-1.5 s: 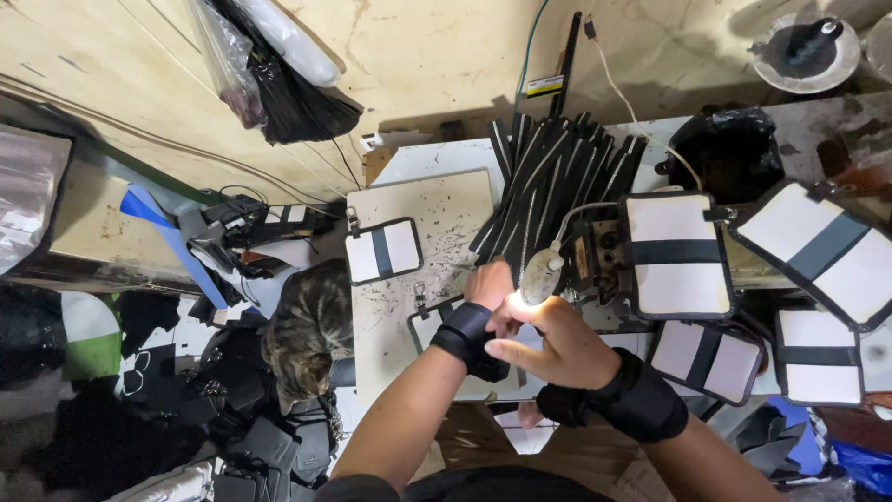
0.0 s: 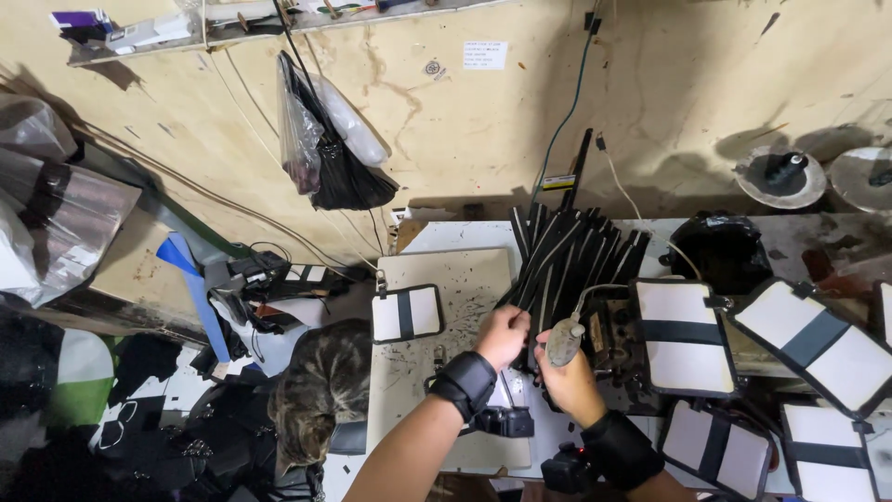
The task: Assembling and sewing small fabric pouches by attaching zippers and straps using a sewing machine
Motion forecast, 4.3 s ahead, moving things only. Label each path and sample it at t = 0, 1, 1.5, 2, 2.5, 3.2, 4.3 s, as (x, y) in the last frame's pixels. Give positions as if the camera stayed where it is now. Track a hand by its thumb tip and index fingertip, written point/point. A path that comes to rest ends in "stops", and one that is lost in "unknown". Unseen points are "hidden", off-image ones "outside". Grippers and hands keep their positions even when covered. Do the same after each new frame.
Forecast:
black zipper strip: hidden hidden hidden hidden hidden (534, 312) (510, 389)
black zipper strip: hidden hidden hidden hidden hidden (534, 295) (507, 443)
left hand: (524, 314)/(528, 329) (521, 329)/(518, 314) (518, 327)/(517, 317) (511, 316)/(520, 307) (535, 332)/(538, 308) (542, 294)/(548, 284) (516, 394)/(511, 384)
right hand: (540, 350)/(538, 342) (482, 412)/(498, 410) (526, 361)/(525, 339) (524, 352)/(526, 333) (537, 308)/(538, 307) (540, 340)/(531, 353) (522, 347)/(524, 354)

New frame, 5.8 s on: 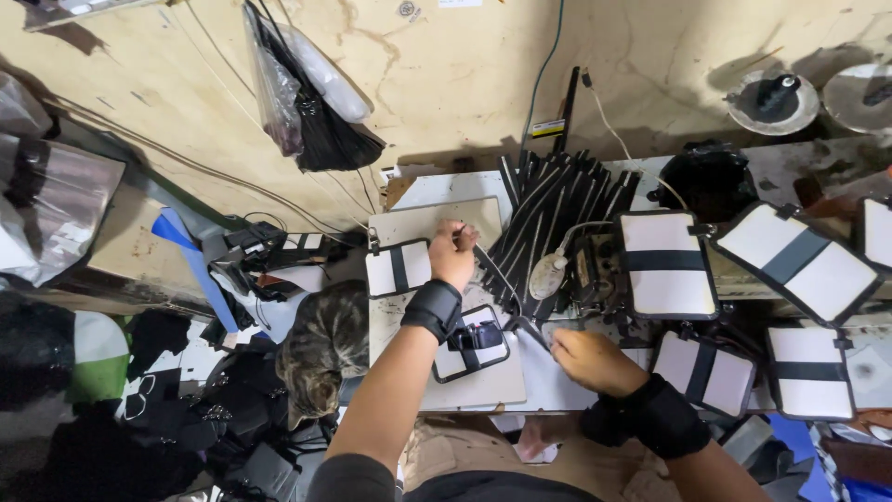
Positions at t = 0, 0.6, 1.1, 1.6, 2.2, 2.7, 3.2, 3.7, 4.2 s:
black zipper strip: (537, 335) (560, 397) (559, 362) (535, 334) (536, 317) (539, 318) (513, 337) (522, 339) (527, 340)
black zipper strip: (495, 272) (473, 265) (476, 246) stops
left hand: (469, 227)/(466, 230) (459, 211)/(458, 213) (510, 270)/(516, 272) (513, 336)/(515, 332) (504, 340)/(505, 333) (505, 349)/(507, 343) (497, 329)/(498, 316) (502, 335)/(508, 330) (510, 339)/(511, 336)
right hand: (553, 345)/(561, 357) (587, 377)/(600, 380) (555, 309)/(551, 325) (559, 312)/(555, 308) (538, 315)/(534, 318) (538, 320)/(536, 329) (521, 335)/(517, 349) (541, 336)/(539, 344) (543, 338)/(540, 348)

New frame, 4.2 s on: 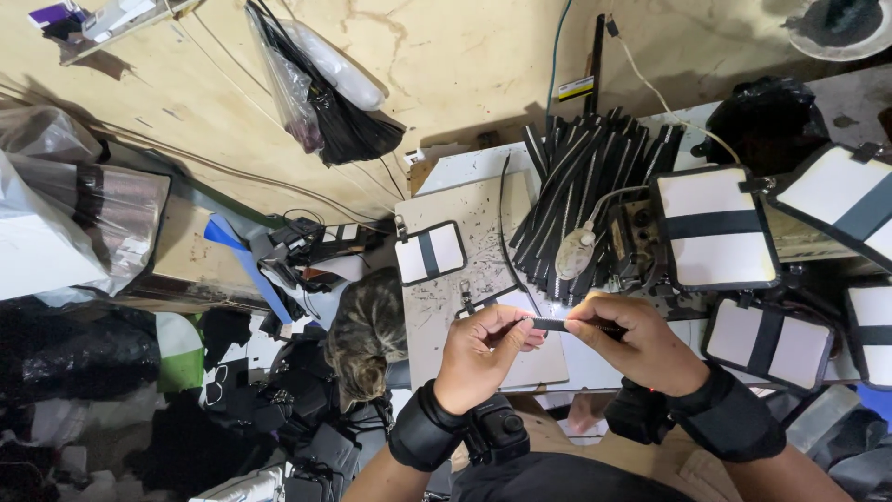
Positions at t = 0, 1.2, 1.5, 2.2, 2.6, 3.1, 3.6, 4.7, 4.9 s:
black and white pouch panel with metal clasp: (507, 303) (507, 303) (507, 303) (507, 303) (507, 303) (507, 303) (457, 362) (481, 352) (480, 353)
black zipper strip: (552, 325) (549, 320) (550, 320) (592, 315) (656, 307) (562, 308) (544, 309) stops
left hand: (533, 324)/(535, 320) (542, 321)/(541, 317) (540, 323)/(539, 317) (558, 318)/(554, 314) (544, 315)/(544, 313) (475, 323)/(472, 316) (480, 333)/(454, 314) (478, 329)/(458, 318) (474, 322)/(463, 312)
right hand: (568, 323)/(565, 333) (559, 318)/(553, 322) (559, 320)/(561, 331) (620, 331)/(610, 337) (673, 328)/(658, 323) (581, 319)/(579, 326) (562, 317)/(556, 323) stops

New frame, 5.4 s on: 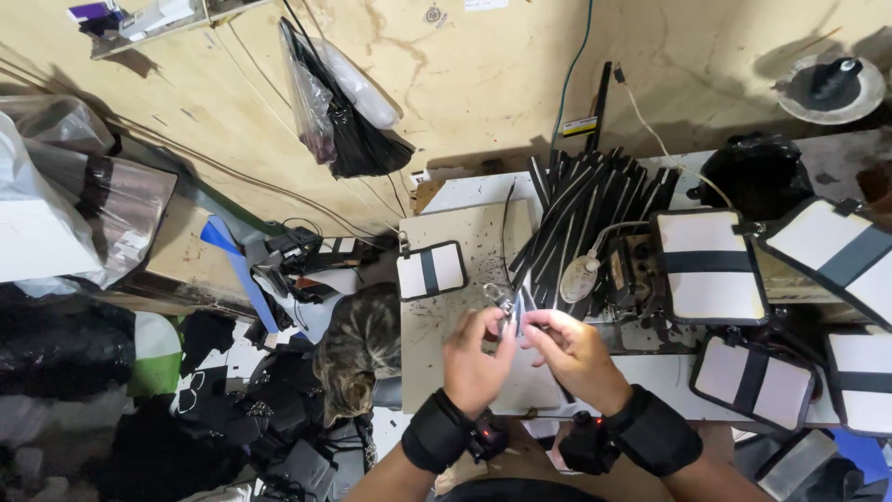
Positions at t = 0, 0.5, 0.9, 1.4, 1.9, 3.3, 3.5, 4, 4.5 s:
black and white pouch panel with metal clasp: (511, 335) (513, 349) (510, 366) (507, 364) (504, 339) (517, 387) (522, 388) (525, 387) (530, 388)
black zipper strip: (524, 318) (549, 373) (557, 386) (541, 325) (537, 325) (520, 351) (528, 355) stops
left hand: (511, 325)/(501, 315) (519, 335)/(504, 296) (516, 336)/(511, 330) (513, 349)/(506, 349) (499, 346)/(504, 346) (518, 365)/(514, 332) (522, 365)/(523, 351) (518, 367)/(518, 358) (523, 370)/(516, 338)
right hand: (531, 330)/(520, 321) (536, 337)/(528, 339) (538, 344)/(530, 353) (549, 369)/(536, 339) (552, 350)/(543, 315) (543, 354)/(540, 362) (542, 356)/(541, 364) (553, 360)/(559, 375) (555, 365)/(561, 379)

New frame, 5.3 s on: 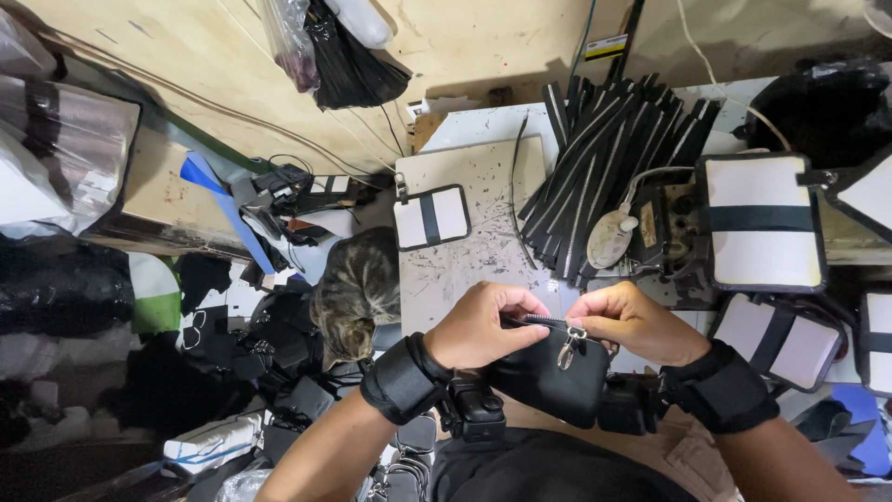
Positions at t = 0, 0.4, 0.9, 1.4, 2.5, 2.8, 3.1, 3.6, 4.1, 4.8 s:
black zipper strip: (546, 321) (545, 322) (545, 323) (544, 325) (562, 327) (565, 327) (568, 327) (563, 325) (552, 324) (555, 324)
left hand: (541, 334)/(546, 316) (545, 336)/(550, 320) (548, 337)/(553, 321) (548, 337)/(555, 324) (532, 337)/(538, 332) stops
right hand: (572, 322)/(578, 342) (570, 323)/(579, 342) (568, 325)/(580, 345) (569, 325)/(579, 346) (584, 325)/(594, 345) (589, 326)/(599, 346) (588, 325)/(599, 347) (587, 325)/(594, 345) (588, 326)/(591, 342) (567, 330)/(574, 338)

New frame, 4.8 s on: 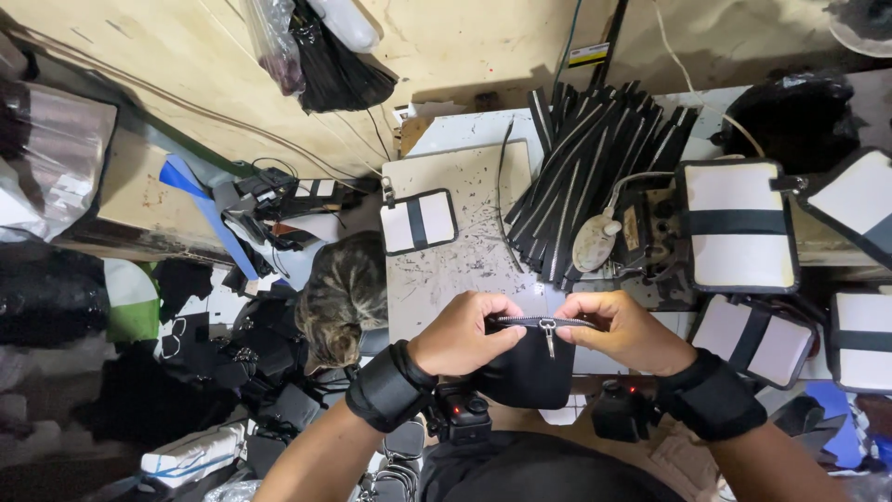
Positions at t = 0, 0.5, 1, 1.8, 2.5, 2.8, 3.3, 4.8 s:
black and white pouch panel with metal clasp: (525, 365) (526, 365) (527, 373) (532, 381) (531, 377) (543, 366) (546, 356) (548, 364)
right hand: (555, 328)/(562, 336) (563, 323)/(559, 337) (562, 331)/(559, 342) (555, 345)/(551, 347) (544, 348)/(547, 350) (559, 350)/(560, 339) (553, 332)/(568, 327) (551, 315)/(543, 325)

